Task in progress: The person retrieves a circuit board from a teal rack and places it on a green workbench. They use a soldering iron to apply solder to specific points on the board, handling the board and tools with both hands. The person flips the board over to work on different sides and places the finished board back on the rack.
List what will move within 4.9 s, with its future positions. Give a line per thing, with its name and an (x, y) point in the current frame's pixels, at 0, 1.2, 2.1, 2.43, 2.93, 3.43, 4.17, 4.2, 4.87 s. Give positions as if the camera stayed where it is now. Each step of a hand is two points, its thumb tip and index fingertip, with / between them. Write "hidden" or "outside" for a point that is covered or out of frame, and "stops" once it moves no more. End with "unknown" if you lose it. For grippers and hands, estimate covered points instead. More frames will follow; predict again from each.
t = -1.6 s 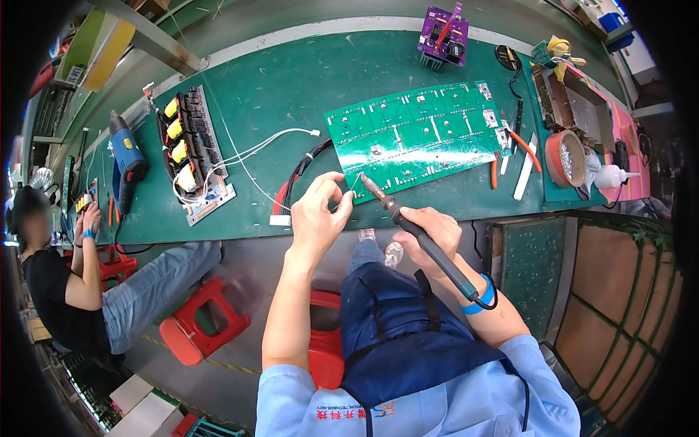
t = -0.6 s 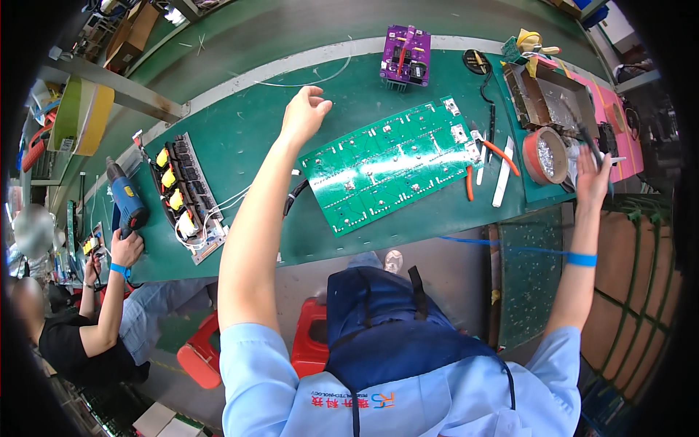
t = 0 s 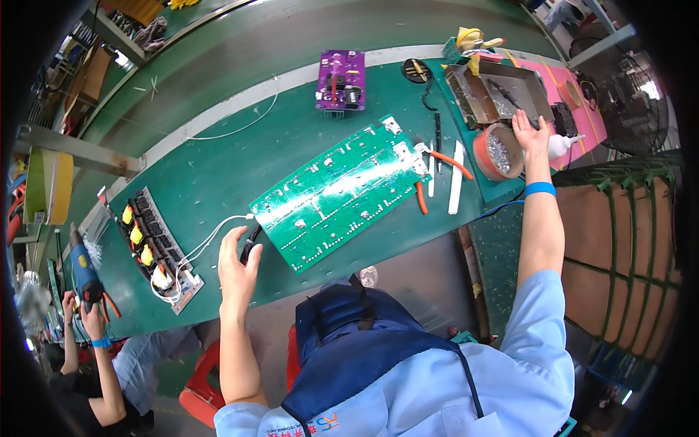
long green circuit board with yellow transformers: (336, 193) (345, 192) (363, 184) (373, 209) (369, 247) (356, 301) hidden hidden outside
left hand: (257, 248)/(245, 231) (310, 179)/(307, 171) (310, 180)/(313, 177) (342, 202)/(335, 195) (354, 256)/(358, 247) (359, 281)/(349, 262) unknown
right hand: (539, 115)/(523, 111) (479, 205)/(489, 206) (385, 131)/(379, 138) (436, 178)/(434, 174) (467, 235)/(467, 224) (474, 218)/(469, 218) outside outside (375, 421)/(369, 423)

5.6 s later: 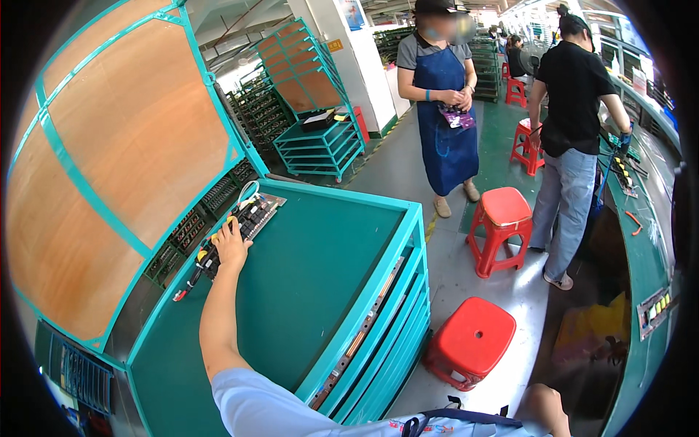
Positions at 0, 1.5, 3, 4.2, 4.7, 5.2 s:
left hand: (250, 245)/(234, 219) (636, 321)/(650, 310) unknown

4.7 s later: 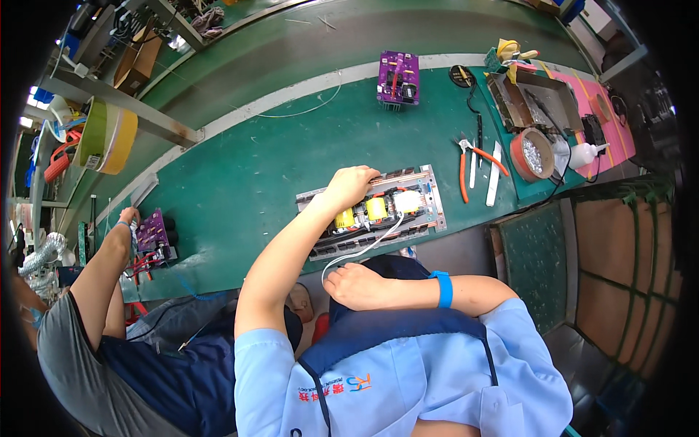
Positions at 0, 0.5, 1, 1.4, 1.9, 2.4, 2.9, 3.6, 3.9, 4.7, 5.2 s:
long green circuit board with yellow transformers: (369, 211) (369, 212) (371, 212) (370, 210) (366, 212) (364, 214) (366, 213) (388, 244) (389, 240) (361, 191) (372, 186)
left hand: (371, 186)/(376, 175) (372, 185)/(374, 176) (318, 233)/(316, 229) (306, 247)/(297, 218) (303, 259)/(301, 206) (298, 250)/(305, 211) (306, 244)/(305, 209) (314, 300)/(307, 258) (317, 299)/(307, 253) (318, 242)/(302, 208) (354, 230)/(335, 192)
right hand: (339, 292)/(338, 286) (350, 301)/(341, 290) (356, 308)/(346, 297) (479, 200)/(479, 191) (427, 216)/(426, 189) (419, 221)/(412, 184) (418, 218)/(411, 183) (452, 233)/(446, 198) (454, 226)/(444, 187) (411, 176)/(398, 146) (493, 174)/(496, 168)

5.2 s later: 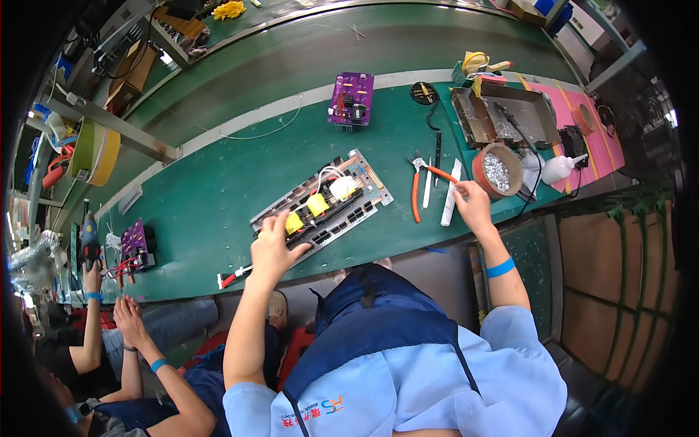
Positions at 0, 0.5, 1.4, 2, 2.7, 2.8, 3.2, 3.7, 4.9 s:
metal tweezers: (427, 187) (427, 187) (432, 182) (339, 224) (339, 225) (338, 223) (338, 225) (341, 224) (351, 214)
left hand: (304, 247)/(285, 211) (309, 231)/(300, 207) (302, 238)/(285, 207) (304, 232)/(292, 211) (306, 233)/(293, 211) (306, 234)/(293, 212) stops
right hand: (453, 192)/(456, 186) (429, 189)/(426, 186) (429, 187)/(427, 183) (337, 227)/(336, 223) (333, 229)/(332, 227) (332, 228)/(331, 225) (334, 228)/(333, 224) (336, 226)/(334, 222) (343, 221)/(341, 217)

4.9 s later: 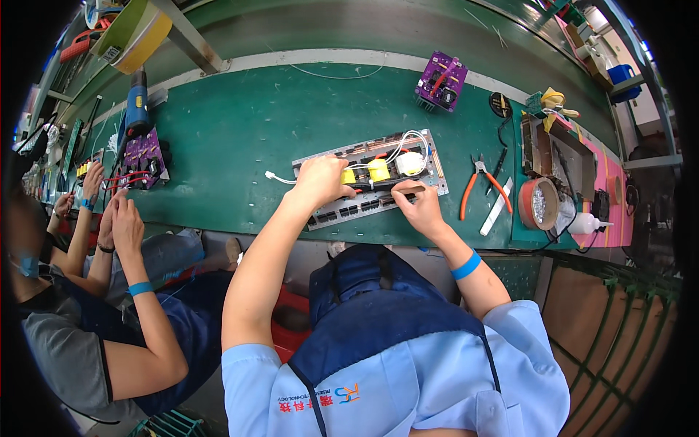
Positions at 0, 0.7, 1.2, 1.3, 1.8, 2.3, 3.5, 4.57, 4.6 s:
metal tweezers: (404, 191) (396, 198) (393, 195) (387, 197) (389, 198) (385, 200) (395, 209) (551, 205) (551, 205)
right hand: (395, 195)/(394, 191) (386, 199)/(387, 194) (382, 200)/(384, 192) (376, 202)/(379, 196) (380, 199)/(381, 195) (376, 202)/(378, 197) (382, 205)/(383, 200) (555, 208)/(557, 204) (553, 207)/(555, 202)

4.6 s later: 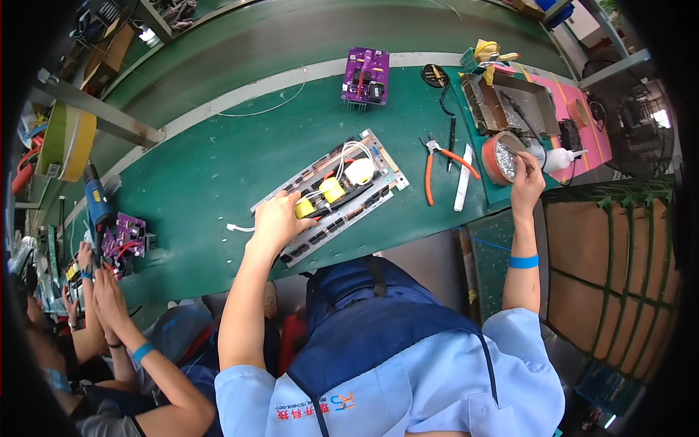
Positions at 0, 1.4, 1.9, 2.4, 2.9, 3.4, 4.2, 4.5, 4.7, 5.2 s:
long green circuit board with yellow transformers: (328, 196) (327, 197) (329, 201) (327, 200) (326, 196) (326, 200) (339, 221) (338, 224) (336, 223) (341, 228)
metal tweezers: (517, 156) (396, 236) (361, 246) (432, 190) (437, 178) (440, 168) stops
left hand: (314, 224)/(296, 202) (309, 230)/(291, 194) (318, 244)/(307, 220) (313, 234)/(298, 203) (306, 233)/(293, 196) (309, 243)/(302, 210) (318, 265)/(304, 236) (312, 267)/(304, 233) (313, 265)/(305, 231) (316, 271)/(318, 247)
right hand: (519, 158)/(520, 152) (389, 238)/(389, 233) (378, 264)/(377, 256) (442, 184)/(442, 185) (416, 164)/(414, 141) (380, 181)/(359, 169) (397, 208)/(371, 194) (393, 205)/(369, 188) (393, 206)/(369, 188) (398, 217)/(377, 198)

